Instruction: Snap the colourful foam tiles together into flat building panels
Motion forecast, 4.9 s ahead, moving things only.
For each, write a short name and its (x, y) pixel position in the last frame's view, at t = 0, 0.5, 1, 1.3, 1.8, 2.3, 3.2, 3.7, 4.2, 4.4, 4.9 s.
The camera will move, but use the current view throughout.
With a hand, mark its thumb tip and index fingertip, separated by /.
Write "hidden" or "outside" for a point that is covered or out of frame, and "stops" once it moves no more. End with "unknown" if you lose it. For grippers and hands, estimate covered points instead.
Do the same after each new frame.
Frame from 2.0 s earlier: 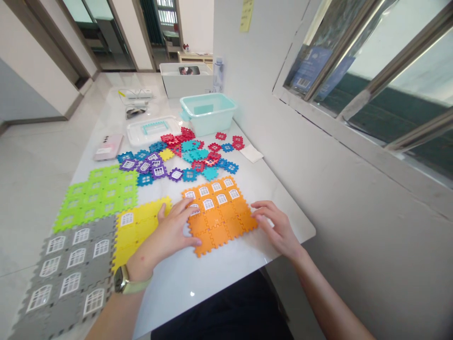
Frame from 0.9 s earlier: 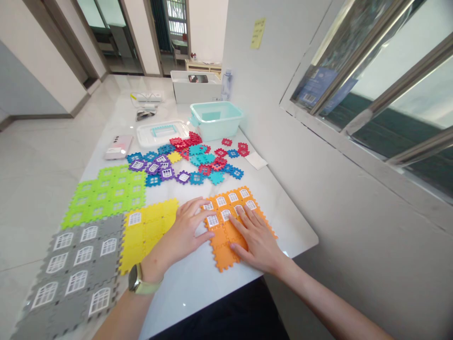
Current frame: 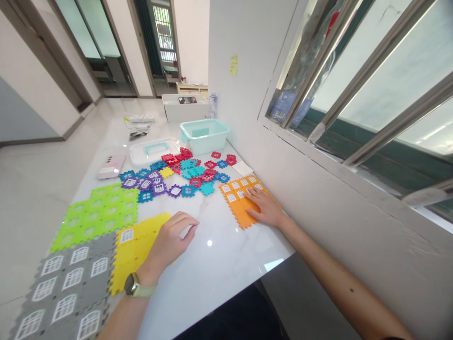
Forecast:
teal square tile: (207, 189) (207, 189) (195, 215) (193, 225) stops
dark blue window tile: (188, 191) (188, 191) (188, 191) (186, 191) (195, 201) (196, 197) hidden hidden hidden hidden hidden
teal triangular tile: hidden hidden hidden hidden hidden hidden (195, 201) (196, 197) (189, 208) (182, 202) (193, 209)
left hand: (194, 226)/(199, 228) (186, 222)/(192, 222) (190, 226)/(193, 215) (198, 234)/(198, 222) (189, 226)/(192, 218) (186, 222)/(190, 208) (195, 235)/(195, 216) (179, 217)/(179, 202) (181, 210)/(182, 206) (175, 207)/(174, 206) (187, 214)/(186, 213)
right hand: (248, 211)/(243, 194) (215, 192)/(212, 186) (199, 211)/(199, 205) (194, 202)/(185, 194) (197, 208)/(192, 202) (199, 200)/(194, 193) (202, 204)/(192, 194) (198, 193)/(195, 196) (196, 194)/(193, 199) (198, 209)/(193, 204) (197, 207)/(193, 202)

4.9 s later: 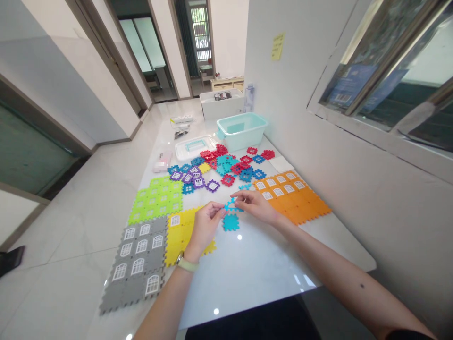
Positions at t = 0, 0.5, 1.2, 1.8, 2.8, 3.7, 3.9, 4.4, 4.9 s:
teal square tile: (231, 223) (231, 220) (232, 221) (229, 218) (226, 213) (233, 214) stops
teal triangular tile: (231, 205) (226, 211) (227, 212) (227, 208) (223, 203) (226, 206) (222, 211) stops
teal triangular tile: (245, 187) (245, 187) (245, 187) (242, 196) (242, 201) (246, 203) (247, 207) (248, 210) (242, 214)
left hand: (226, 209)/(224, 208) (226, 221)/(228, 207) (233, 233)/(234, 219) (232, 230)/(230, 212) (228, 223)/(225, 203) (229, 224)/(235, 215) (230, 223)/(236, 217) (233, 226)/(237, 216) (233, 226)/(237, 216)
right hand: (235, 203)/(230, 198) (234, 206)/(227, 204) (232, 210)/(227, 207) (249, 197)/(241, 194) (245, 205)/(242, 196) (246, 208)/(242, 202) (246, 217)/(242, 202) (248, 212)/(247, 208) (243, 210)/(242, 207)

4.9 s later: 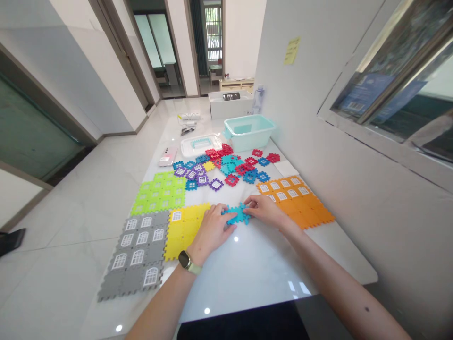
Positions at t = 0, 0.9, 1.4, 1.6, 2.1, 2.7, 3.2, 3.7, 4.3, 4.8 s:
teal square tile: (236, 215) (237, 214) (238, 224) (237, 224) (239, 227) (240, 228) (239, 227) (239, 227) (238, 232) (239, 238)
teal triangular tile: (245, 214) (246, 213) (242, 236) (242, 235) (244, 237) (245, 238) (245, 237) (244, 236) (243, 240) (244, 248)
teal square tile: hidden hidden (230, 168) (229, 168) (237, 153) (249, 203) (244, 207) (245, 208) (244, 209) (243, 214)
left hand: (235, 226)/(239, 216) (231, 220)/(238, 210) (238, 229)/(240, 226) (242, 234)/(239, 226) (243, 240)/(241, 226) (242, 239)/(243, 223) (242, 240)/(242, 223) (242, 240)/(241, 223) (240, 236)/(243, 227) (244, 245)/(245, 232)
right hand: (245, 211)/(244, 208) (263, 186)/(258, 181) (237, 173)/(227, 167) (234, 173)/(227, 167) (235, 161)/(235, 149) (247, 200)/(242, 194) (243, 205)/(239, 198) (242, 208)/(238, 201) (252, 185)/(248, 183) (229, 177)/(219, 174)

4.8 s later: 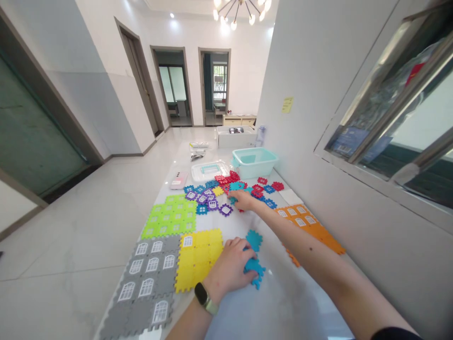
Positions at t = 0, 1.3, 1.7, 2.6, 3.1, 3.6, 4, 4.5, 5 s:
teal square tile: (234, 198) (262, 241) stops
right hand: (238, 202)/(227, 198) (259, 244)/(254, 238) (261, 246)/(256, 239) (260, 247)/(256, 242) (263, 248)/(259, 239) (263, 244)/(260, 239) (264, 246)/(259, 237) (269, 249)/(260, 235) (267, 248)/(259, 242)

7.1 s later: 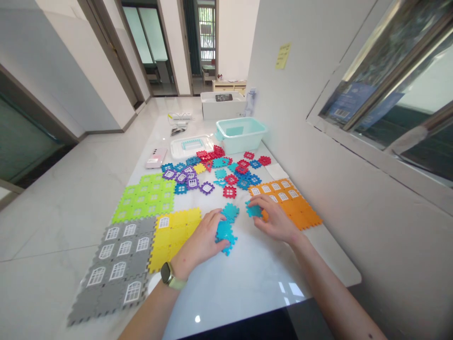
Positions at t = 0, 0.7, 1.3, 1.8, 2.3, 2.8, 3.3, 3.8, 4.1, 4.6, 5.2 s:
teal square tile: (224, 231) (224, 246) (223, 247) (229, 240) (227, 243) (234, 245) (238, 240) (238, 235) (225, 219) (224, 223) (227, 225)
teal triangular tile: (229, 246) (221, 266) (221, 266) (237, 251) (235, 255) (243, 257) (251, 249) (249, 241) (234, 226) stops
teal square tile: (230, 212) (234, 229) (233, 228) (226, 219) (224, 222) (225, 222) (229, 226) (222, 219) (217, 204) stops
teal square tile: (254, 210) (245, 220) (244, 220) (245, 206) (245, 206) (245, 206) (245, 206) (245, 206) (245, 205) (247, 222) (244, 227)
teal triangular tile: hidden hidden hidden hidden (221, 182) (216, 181) (218, 177) (262, 198) (260, 207) (258, 224) (255, 228)
left hand: (225, 241)/(228, 222) (229, 262)/(230, 243) (231, 262)/(231, 243) (234, 234)/(227, 224) (210, 213)/(212, 212) (231, 271)/(246, 250) (232, 251)/(239, 234) (234, 245)/(243, 230) (215, 228)/(233, 219) (228, 236)/(234, 227) (230, 234)/(235, 226)
right hand: (257, 219)/(248, 210) (254, 226)/(239, 222) (253, 226)/(236, 218) (249, 198)/(245, 194) (222, 187)/(217, 186) (220, 186)/(218, 183) (221, 180)/(219, 180) (263, 195)/(258, 195) (248, 202)/(249, 201) (251, 228)/(239, 218) (247, 233)/(236, 225)

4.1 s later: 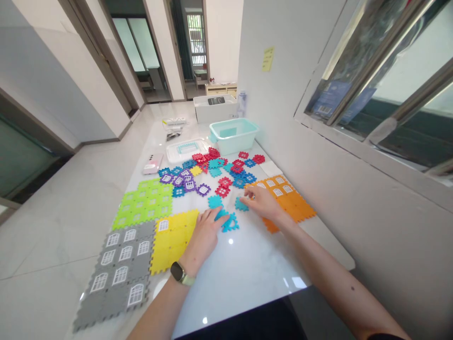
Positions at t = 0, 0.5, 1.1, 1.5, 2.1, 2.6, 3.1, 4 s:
teal square tile: (222, 218) (222, 222) (224, 223) (226, 222) (228, 229) (226, 228) (227, 230) (231, 248)
teal triangular tile: (231, 224) (231, 223) (232, 224) (233, 223) (235, 238) (234, 238) (234, 238) (231, 266)
teal square tile: (215, 202) (215, 202) (215, 202) (215, 202) (215, 202) (215, 202) (215, 202) (237, 227)
teal square tile: (242, 203) (244, 219) (242, 224) (243, 224) (245, 239) (245, 241) (245, 241) (243, 276)
teal triangular tile: (256, 204) (254, 220) (252, 225) (252, 224) (260, 203) (249, 212) (246, 211) (244, 208)
left hand: (214, 227)/(230, 218) (227, 234)/(232, 224) (229, 232)/(233, 224) (227, 231)/(239, 224) (227, 235)/(238, 231) (232, 236)/(229, 215) (232, 232)/(234, 221) (240, 256)/(238, 244)
right hand: (244, 199)/(245, 199) (248, 224)/(236, 216) (244, 230)/(234, 223) (244, 230)/(233, 223) (251, 203)/(244, 199) (246, 220)/(237, 203) (245, 202)/(240, 202) (244, 206)/(241, 204)

